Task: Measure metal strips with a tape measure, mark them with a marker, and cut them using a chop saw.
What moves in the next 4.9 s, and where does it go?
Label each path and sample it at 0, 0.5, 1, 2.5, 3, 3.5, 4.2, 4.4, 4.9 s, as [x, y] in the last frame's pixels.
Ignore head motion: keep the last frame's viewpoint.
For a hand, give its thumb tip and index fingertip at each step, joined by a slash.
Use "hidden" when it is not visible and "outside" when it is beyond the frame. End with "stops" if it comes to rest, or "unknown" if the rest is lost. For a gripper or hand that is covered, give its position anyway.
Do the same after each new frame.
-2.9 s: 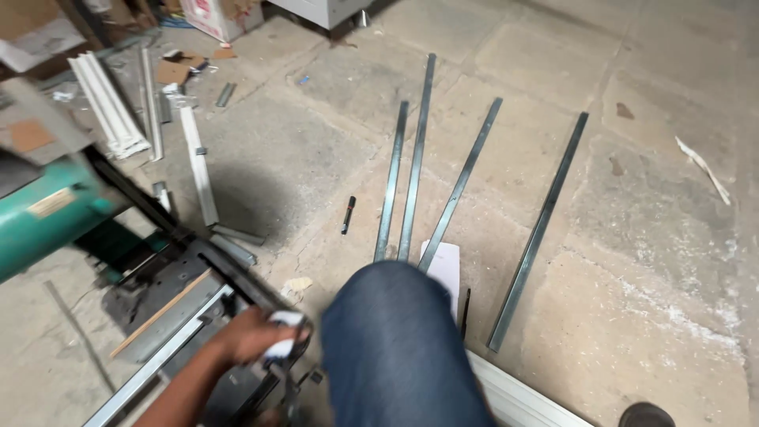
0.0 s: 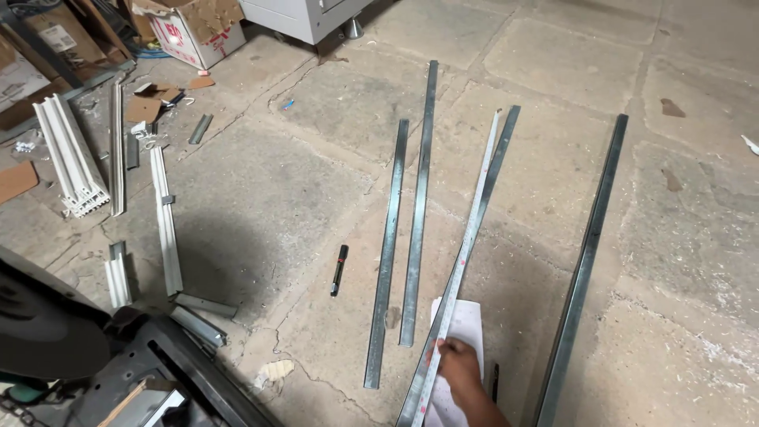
blue tape measure: [457, 279] [462, 274] [467, 269] [458, 261] [462, 252] [455, 282] outside outside outside
galvanized metal strip: [465, 263] [465, 263] [465, 263] [450, 251] [459, 246] [452, 261] [412, 307] stops
right hand: [439, 343]/[432, 345] [449, 308]/[445, 312] [448, 309]/[448, 303] [441, 324]/[442, 317] [452, 336]/[441, 323] [460, 360]/[442, 335] [458, 369]/[436, 336] stops

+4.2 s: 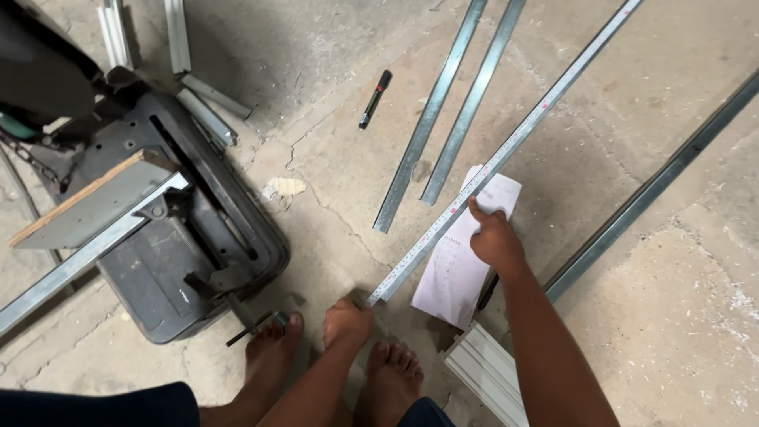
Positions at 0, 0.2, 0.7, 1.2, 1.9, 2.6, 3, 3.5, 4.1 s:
blue tape measure: [359, 308] [360, 309] [368, 304] [374, 301] [372, 315] [369, 318] [367, 322] [368, 323] [383, 328]
thin black pen: [487, 292] [487, 292] [487, 292] [487, 292] [516, 269] [410, 254] stops
left hand: [368, 306]/[350, 306] [369, 304]/[351, 306] [380, 296]/[360, 302] [387, 291]/[375, 295] [381, 299]/[374, 300] [380, 295]/[371, 298] [375, 297]/[368, 299] [375, 299]/[368, 298] [385, 299]/[370, 299]
right hand: [480, 236]/[469, 199] [480, 236]/[469, 197] [479, 236]/[468, 197] [483, 236]/[481, 201] [509, 273]/[512, 280] [401, 272]/[430, 242] stops

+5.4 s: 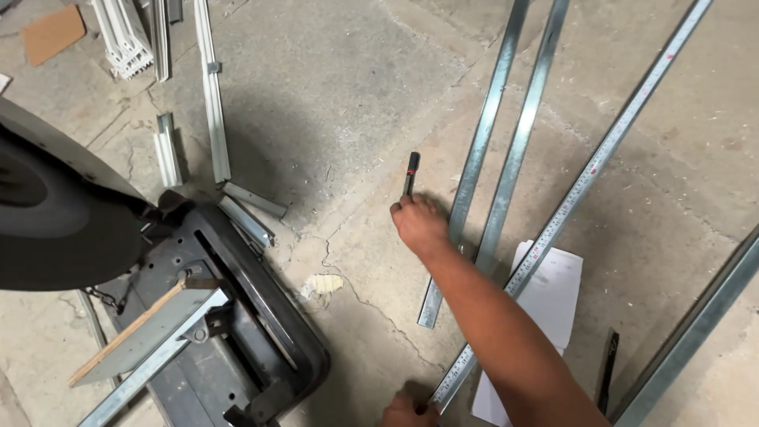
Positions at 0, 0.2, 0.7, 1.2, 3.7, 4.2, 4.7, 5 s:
blue tape measure: [429, 413] outside outside outside outside outside [749, 303] outside
black marker with red band: [410, 179] [424, 195] [654, 335] [680, 336] [659, 378] stops
dark galvanized metal strip: [694, 323] [694, 323] [694, 323] [694, 323] outside outside outside outside
left hand: [434, 408]/[425, 398] [438, 405]/[424, 403] [447, 398]/[432, 398] [450, 400]/[434, 400] unknown
right hand: [403, 217]/[399, 211] [418, 220]/[412, 212] [677, 327]/[678, 329] [667, 341]/[657, 333] [692, 385]/[666, 380] [705, 382]/[677, 379] [705, 407]/[690, 411] [666, 418]/outside

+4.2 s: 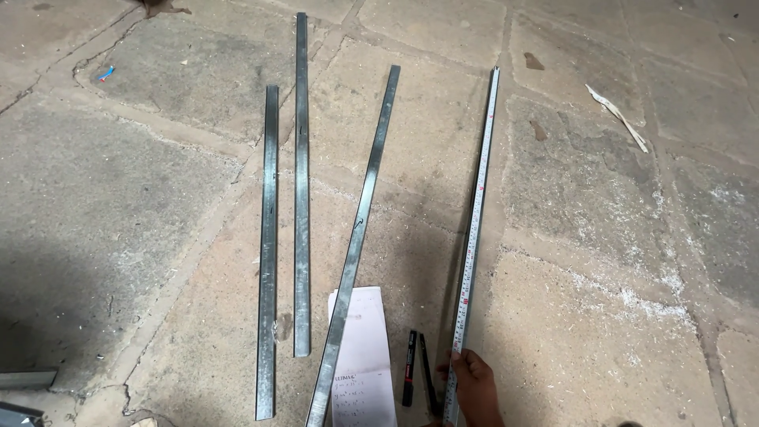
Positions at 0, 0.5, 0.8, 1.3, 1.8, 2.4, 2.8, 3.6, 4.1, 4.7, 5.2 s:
blue tape measure: [471, 255] [469, 282] outside outside outside outside outside outside outside outside outside
black marker with red band: [409, 368] [409, 368] [409, 368] [409, 364] [400, 361] [403, 361] [404, 361] [403, 360] [402, 358] [403, 359] [396, 358]
dark galvanized metal strip: [472, 249] [470, 252] [465, 247] [456, 246] [452, 254] [452, 262] [452, 265] [450, 264] [449, 263] [451, 258] [447, 253]
right hand: [455, 352]/[444, 359] [465, 370]/[464, 379] [450, 395]/[469, 394] [428, 366]/[447, 369] [428, 358]/[439, 358] [437, 364]/[440, 360] [422, 378]/[440, 362] [422, 380]/[439, 364] [423, 378]/[439, 361] [422, 376]/[439, 362] [487, 363]/[472, 376]

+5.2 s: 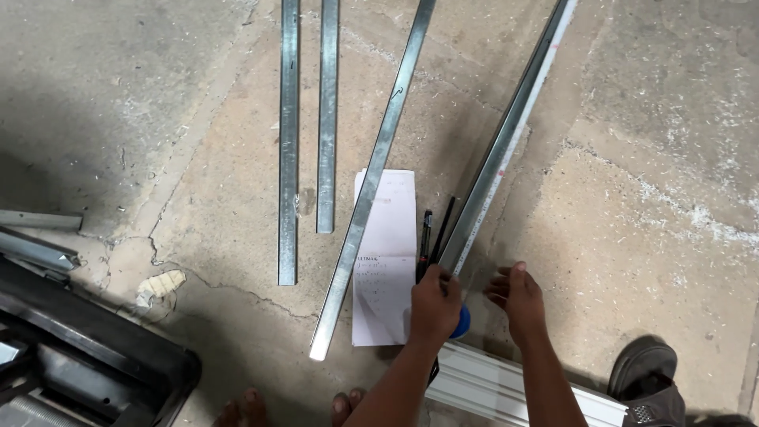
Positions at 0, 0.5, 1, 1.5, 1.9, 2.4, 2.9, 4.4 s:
blue tape measure: [458, 320] [464, 304] [410, 344] [383, 323] [362, 306] stops
black marker with red band: [425, 244] [427, 243] [428, 250] [424, 247] [458, 248] [557, 204] [518, 180] [524, 175]
thin black pen: [442, 230] [442, 230] [442, 230] [442, 230] [448, 226] [453, 214] stops
dark galvanized metal strip: [503, 136] [503, 136] [503, 136] [503, 136] [503, 136] [527, 76] [517, 82] [520, 79]
left hand: [455, 277]/[451, 279] [460, 259]/[454, 263] [434, 306]/[380, 277] [405, 300]/[389, 279] [442, 276]/[443, 268] [455, 256]/[453, 233] [446, 262]/[447, 232] [449, 266]/[449, 230]
right hand: [520, 262]/[497, 271] [509, 266]/[486, 276] [497, 259]/[487, 262] [419, 247]/[432, 252] [449, 258]/[451, 269] [542, 191]/[524, 200] [491, 184]/[495, 178] [499, 175]/[502, 171]

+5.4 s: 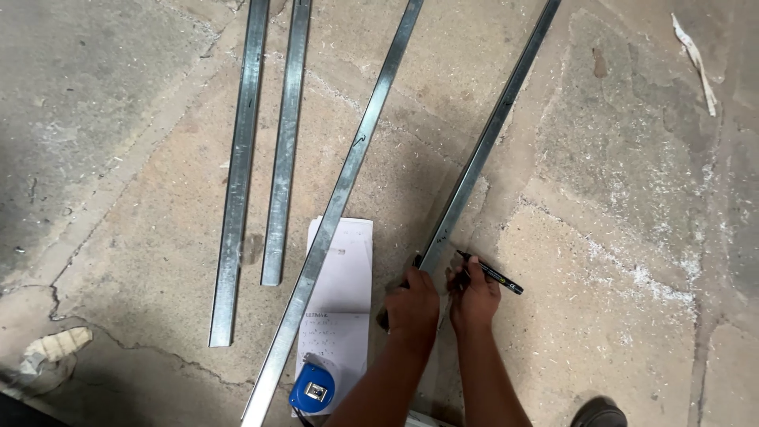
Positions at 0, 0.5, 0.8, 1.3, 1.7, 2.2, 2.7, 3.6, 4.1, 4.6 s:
black marker with red band: [491, 274] [503, 287] [512, 292] [466, 277] [464, 273] [471, 271] [470, 261] [501, 312] [341, 286] [323, 281]
thin black pen: [410, 268] [413, 279] [427, 303] [420, 312] [421, 309] [422, 312] [420, 310] [406, 319] [388, 334] [388, 334]
galvanized metal strip: [343, 190] [343, 190] [343, 190] [343, 190] [343, 190] [343, 190] [343, 190] [343, 190] [342, 172] [341, 170]
dark galvanized metal strip: [484, 152] [476, 150] [469, 173] [456, 184] [456, 182] [460, 182] [456, 181] [510, 200] [489, 179] [489, 179]
left hand: [420, 294]/[413, 282] [412, 293]/[400, 277] [411, 303]/[424, 316] [407, 311]/[407, 339] [409, 311]/[407, 339] [408, 311]/[407, 339] [407, 311]/[406, 339] [384, 344]/[372, 327] [287, 343]/[256, 319] [286, 347]/[252, 317]
right hand: [474, 258]/[471, 258] [491, 272]/[489, 263] [509, 278]/[493, 267] [444, 270]/[441, 263] [442, 267]/[439, 260] [446, 262]/[442, 257] [445, 253]/[442, 249] [475, 305]/[493, 305] [331, 277]/[316, 274] [301, 285]/[299, 279]

